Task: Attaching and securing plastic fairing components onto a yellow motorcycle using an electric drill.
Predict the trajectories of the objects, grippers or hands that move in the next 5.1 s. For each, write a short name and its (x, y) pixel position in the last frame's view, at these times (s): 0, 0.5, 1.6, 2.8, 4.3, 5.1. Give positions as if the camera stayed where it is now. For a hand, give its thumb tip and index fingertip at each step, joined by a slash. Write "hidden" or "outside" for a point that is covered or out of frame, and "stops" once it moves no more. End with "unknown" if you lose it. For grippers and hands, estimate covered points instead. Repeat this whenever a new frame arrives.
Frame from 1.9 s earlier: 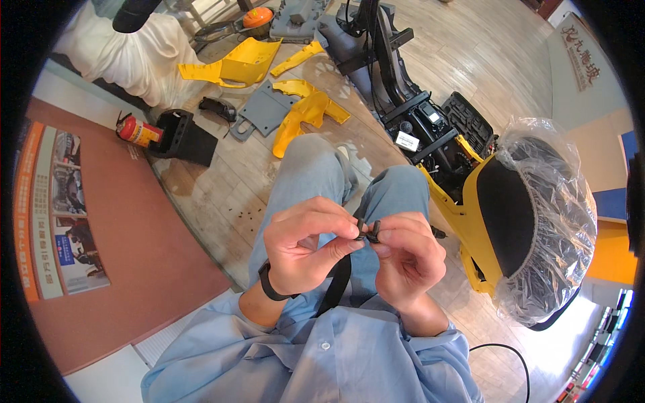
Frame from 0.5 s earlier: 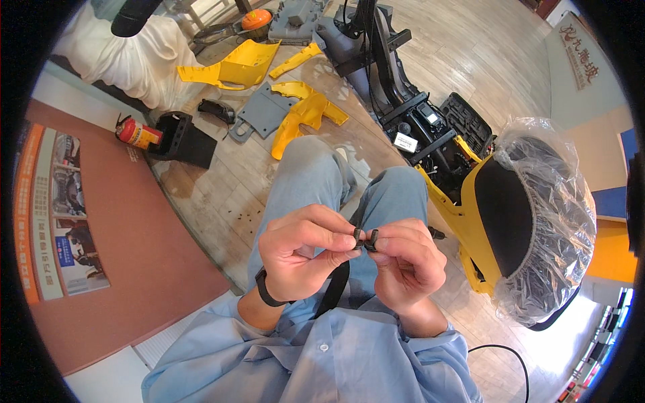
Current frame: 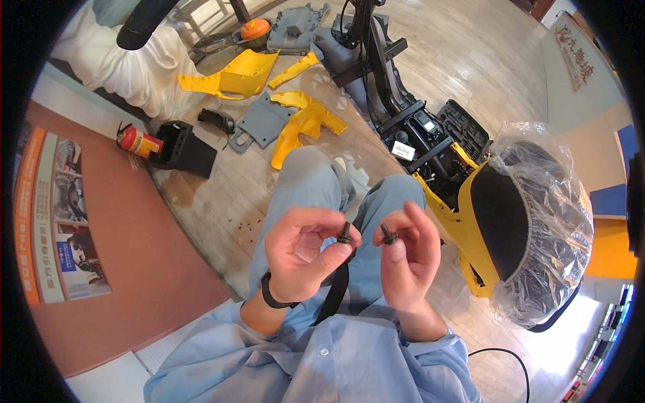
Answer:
black bolt: (345, 235) (351, 216) hidden hidden hidden hidden
black bolt: (388, 235) (386, 220) (381, 221) (372, 218) hidden hidden
left hand: (346, 248)/(340, 220) (348, 228)/(354, 200) (350, 225)/(354, 215) (363, 227)/(354, 207) (251, 234)/(255, 239) (263, 225)/(263, 224)
right hand: (388, 246)/(396, 215) (392, 229)/(384, 207) (377, 229)/(384, 209) (370, 223)/(373, 208) (460, 157)/(462, 157) (465, 102)/(468, 105)

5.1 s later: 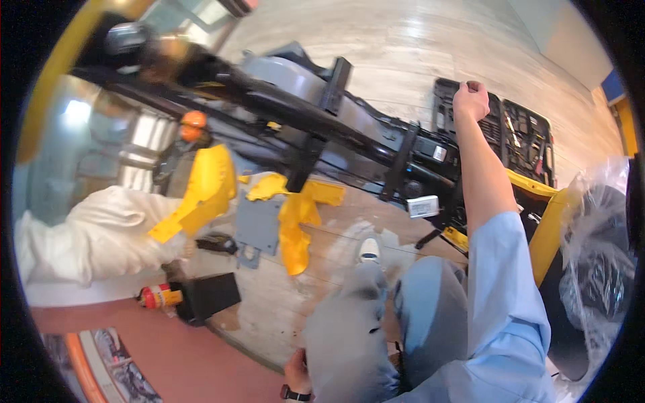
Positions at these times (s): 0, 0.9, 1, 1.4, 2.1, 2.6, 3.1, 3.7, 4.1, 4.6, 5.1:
black bolt: hidden (169, 9) (145, 4) outside (177, 35) (335, 197) (348, 203) outside hidden hidden hidden
left hand: (311, 357)/(310, 354) (195, 101)/(47, 138) unknown
right hand: (462, 85)/(467, 87) (169, 25)/outside (146, 21)/outside (122, 6)/outside (175, 77)/(178, 25) (340, 222)/(330, 168) (348, 221)/(348, 184) outside unknown

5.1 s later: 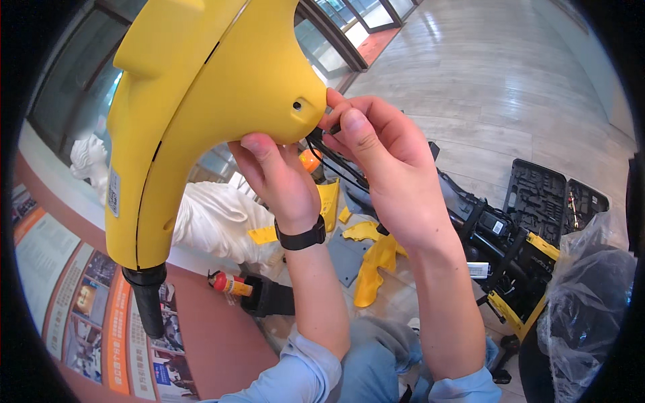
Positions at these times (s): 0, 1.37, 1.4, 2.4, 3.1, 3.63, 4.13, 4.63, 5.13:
black bolt: (336, 128) (307, 110) (306, 110) (302, 108) (309, 109) (309, 106) (316, 104) (308, 105) (309, 109)
yellow lower handlebar fairing: (252, 96) (255, 99) (255, 99) (276, 107) (287, 114) (313, 112) (310, 110) (312, 108) (293, 101)
left hand: (237, 140)/(240, 103) (251, 141)/(245, 110) (253, 142)/(245, 111) (331, 120)/(259, 107) (326, 114)/(268, 103) (344, 117)/(281, 100) (338, 110)/(291, 98) (351, 106)/(300, 88) (351, 101)/(263, 100)
right hand: (348, 110)/(327, 120) (323, 120)/(326, 100) (322, 121)/(324, 102) (318, 114)/(330, 101) (331, 113)/(340, 102) (331, 107)/(339, 86) (331, 107)/(344, 91) (330, 108)/(338, 89) (419, 295)/(423, 284)

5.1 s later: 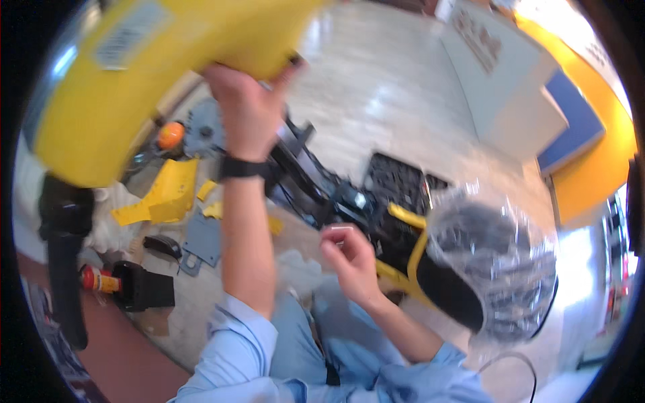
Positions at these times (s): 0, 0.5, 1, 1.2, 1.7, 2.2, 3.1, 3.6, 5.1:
yellow lower handlebar fairing: (252, 52) (244, 52) (234, 52) (213, 43) (263, 56) (275, 61) (263, 54) (263, 53) (271, 55)
black cordless drill: (394, 297) (394, 297) (392, 295) (393, 294) (381, 311) (418, 194) (421, 154) (415, 152) (417, 148)
metal screwdriver bit: hidden hidden hidden hidden hidden (368, 89) (323, 67) stops
right hand: (323, 242)/(323, 233) (392, 344)/(399, 344) (379, 311)/(395, 307) (382, 310)/(399, 307) (381, 320)/(389, 310) (381, 221)/(386, 192) (389, 200)/(372, 161) (383, 197)/(367, 160) (381, 195)/(369, 163)

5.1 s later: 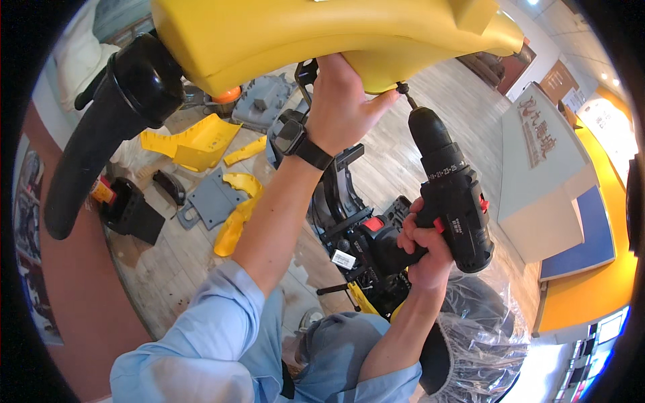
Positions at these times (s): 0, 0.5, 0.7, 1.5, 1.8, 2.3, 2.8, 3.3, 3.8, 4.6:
black cordless drill: (451, 209) (447, 209) (446, 207) (445, 210) (436, 209) (432, 207) (427, 206) (433, 208) (432, 209) (334, 334)
metal screwdriver bit: (411, 102) (409, 102) (408, 103) (419, 115) (412, 113) (409, 112) (407, 114) (424, 122) (423, 124) (341, 238)
left hand: (391, 96)/(381, 53) (392, 94)/(373, 45) (395, 93)/(380, 55) (395, 93)/(353, 43) (396, 95)/(351, 42) (401, 102)/(358, 46) (391, 98)/(327, 52) (393, 102)/(385, 123) (372, 107)/(404, 102) (310, 331)/(349, 309)
right hand: (414, 234)/(414, 203) (410, 232)/(407, 195) (409, 231)/(406, 195) (412, 232)/(409, 200) (403, 230)/(401, 199) (400, 228)/(395, 196) (397, 225)/(393, 195) (405, 222)/(403, 195) (403, 222)/(401, 196) (328, 317)/(352, 304)

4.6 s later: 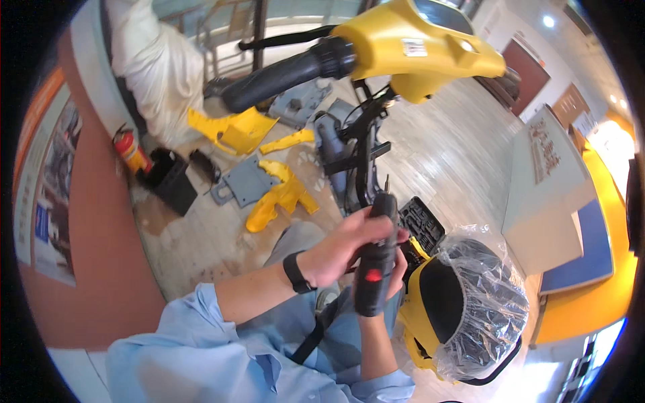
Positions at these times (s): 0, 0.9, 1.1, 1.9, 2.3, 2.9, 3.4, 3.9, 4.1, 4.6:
black cordless drill: (376, 260) (326, 329) (328, 327) (317, 327) (309, 326) (316, 324) (311, 332) (273, 328) (276, 333) (265, 318)
metal screwdriver bit: (387, 183) (360, 355) (354, 357) (336, 334) (325, 320) (340, 322) (336, 327) (320, 293) (308, 309) (257, 275)
left hand: (380, 218)/(396, 223) (334, 365)/(330, 343) (332, 369)/(330, 345) (324, 349)/(324, 333) (322, 345)/(322, 328) (331, 348)/(334, 320) (325, 352)/(324, 335) (266, 305)/(296, 316) (279, 288)/(300, 316) (242, 269)/(261, 288)
right hand: (365, 261)/(384, 250) (306, 360)/(338, 340) (305, 364)/(326, 342) (350, 323)/(355, 306) (317, 327)/(327, 316) (303, 348)/(320, 315) (332, 343)/(333, 323) (327, 299)/(334, 287) (312, 311)/(315, 305) (294, 321)/(287, 288)

